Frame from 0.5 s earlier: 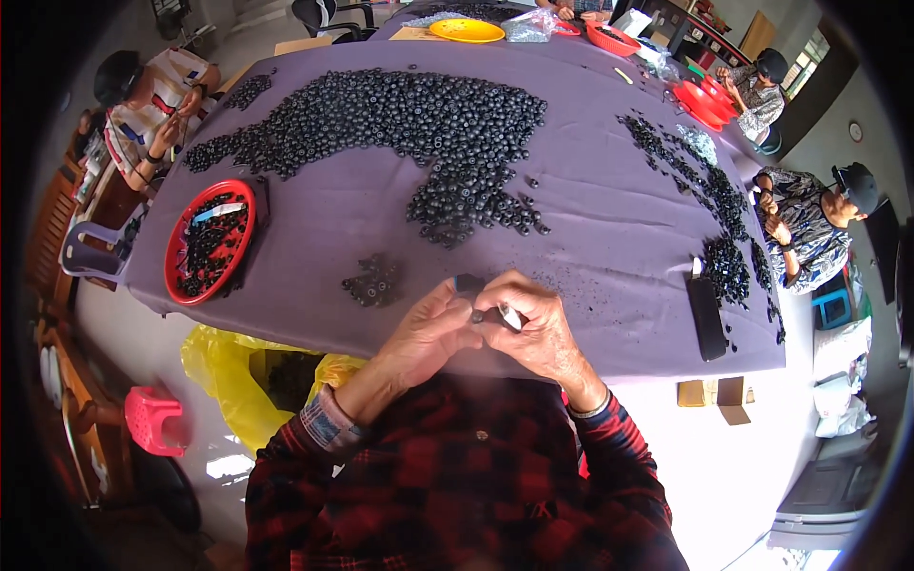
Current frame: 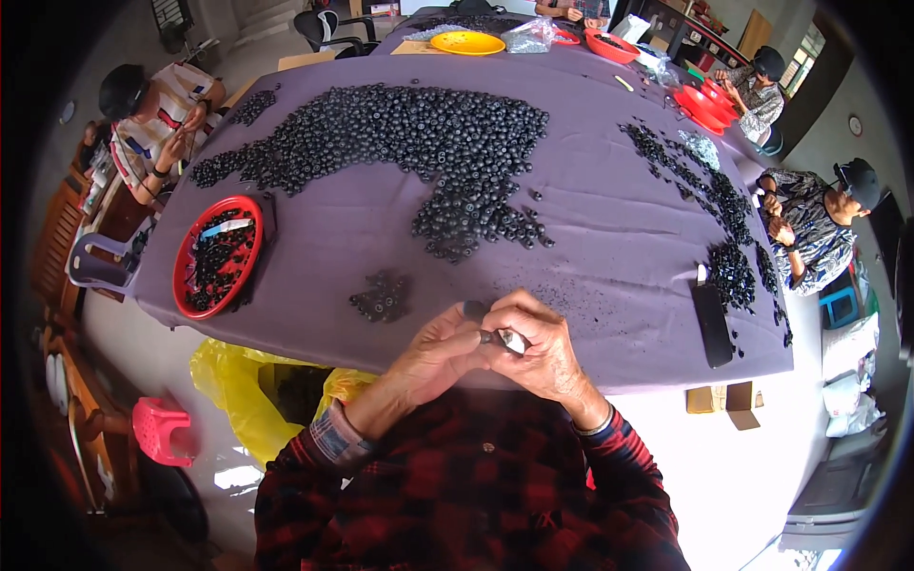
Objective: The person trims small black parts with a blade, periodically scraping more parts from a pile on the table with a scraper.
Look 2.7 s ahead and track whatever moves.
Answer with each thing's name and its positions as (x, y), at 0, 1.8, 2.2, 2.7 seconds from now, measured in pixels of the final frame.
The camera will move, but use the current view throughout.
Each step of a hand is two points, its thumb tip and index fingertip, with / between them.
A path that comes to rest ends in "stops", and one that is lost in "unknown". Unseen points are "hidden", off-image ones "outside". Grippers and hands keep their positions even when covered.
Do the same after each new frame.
metal trimming knife with light blue handle: (511, 340) (527, 307) (519, 337) (519, 334)
left hand: (478, 334)/(483, 315) (477, 329)/(485, 309) (467, 316)/(470, 299) (468, 318)/(473, 303)
right hand: (487, 347)/(488, 327) (491, 318)/(489, 312) (486, 346)/(489, 326) (488, 342)/(489, 322)

